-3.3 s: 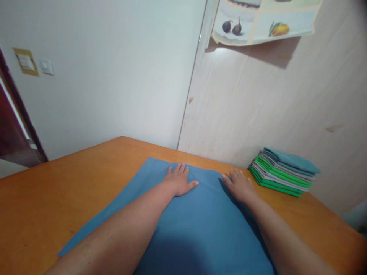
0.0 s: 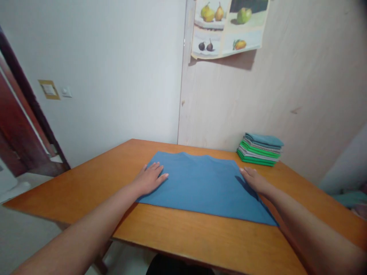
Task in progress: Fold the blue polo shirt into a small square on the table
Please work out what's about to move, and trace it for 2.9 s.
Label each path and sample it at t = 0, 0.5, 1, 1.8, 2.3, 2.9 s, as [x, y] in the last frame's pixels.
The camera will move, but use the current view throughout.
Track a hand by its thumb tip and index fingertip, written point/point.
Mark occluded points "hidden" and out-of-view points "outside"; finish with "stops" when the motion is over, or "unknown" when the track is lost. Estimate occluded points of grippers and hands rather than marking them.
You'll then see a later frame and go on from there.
blue polo shirt: [198, 182] [198, 182] [198, 182] [193, 183] [199, 183] [209, 184]
left hand: [168, 176]/[164, 168] [169, 187]/[167, 175] [182, 188]/[181, 178] [266, 217]/[256, 208] unknown
right hand: [241, 169]/[243, 168] [234, 195]/[239, 183] [272, 198]/[267, 199] [269, 206]/[264, 208] [235, 206]/[231, 191] [212, 218]/[207, 209]

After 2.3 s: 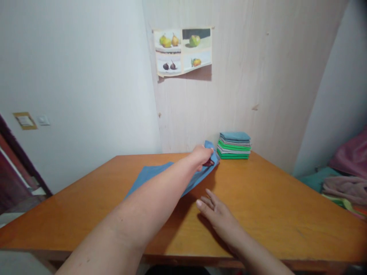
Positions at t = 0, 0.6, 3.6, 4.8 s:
blue polo shirt: [175, 187] [180, 186] [173, 198] [172, 198]
right hand: [200, 201]/[205, 189] [185, 216]/[181, 210] [242, 197]/[237, 191] [200, 196]/[201, 188]

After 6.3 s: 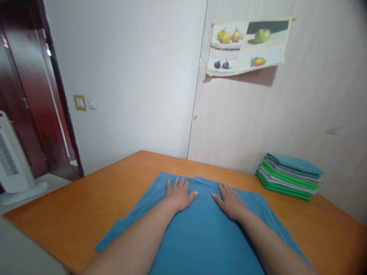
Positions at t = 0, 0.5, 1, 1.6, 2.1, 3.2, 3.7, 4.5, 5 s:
blue polo shirt: [202, 228] [202, 228] [202, 228] [202, 228] [202, 228] [202, 228] [202, 228] [202, 228] [210, 237]
left hand: [198, 191]/[189, 182] [201, 194]/[193, 184] [196, 190]/[189, 183] [185, 188]/[178, 182] unknown

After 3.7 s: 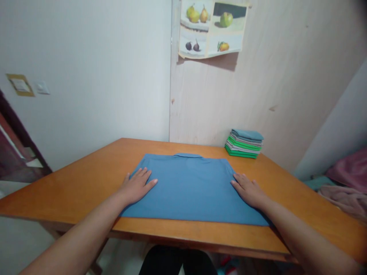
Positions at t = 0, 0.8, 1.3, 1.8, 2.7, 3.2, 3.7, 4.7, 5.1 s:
blue polo shirt: [188, 186] [188, 186] [188, 187] [189, 187] [189, 179] [191, 180] [194, 172] [191, 177] [191, 176]
left hand: [156, 181]/[151, 172] [133, 183]/[133, 177] [123, 216]/[132, 210] [125, 210]/[127, 212] [124, 203]/[130, 201] [129, 173]/[128, 175] [150, 154]/[149, 155] [149, 155]/[145, 154] [164, 161]/[163, 159]
right hand: [233, 183]/[234, 176] [234, 192]/[234, 181] [260, 223]/[249, 213] unknown

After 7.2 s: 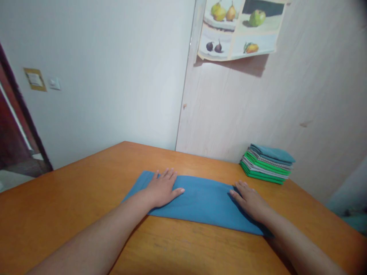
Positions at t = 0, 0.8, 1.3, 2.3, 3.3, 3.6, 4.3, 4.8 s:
right hand: [229, 193]/[233, 184] [207, 200]/[208, 186] [201, 192]/[206, 181] [200, 192]/[205, 183] [248, 194]/[253, 192] unknown

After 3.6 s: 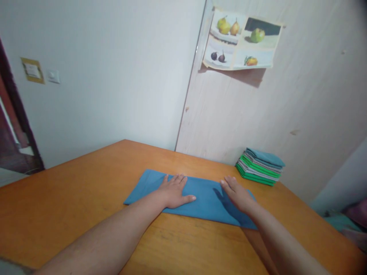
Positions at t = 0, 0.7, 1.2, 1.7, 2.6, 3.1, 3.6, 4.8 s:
blue polo shirt: [196, 197] [196, 197] [196, 197] [196, 197] [201, 198] [211, 201] [219, 202] [221, 202]
left hand: [197, 198]/[188, 179] [193, 197]/[187, 178] [182, 189]/[175, 177] [144, 172]/[141, 177] [149, 183]/[148, 183] [172, 176]/[172, 175] [189, 189]/[189, 187] [191, 188]/[194, 186]

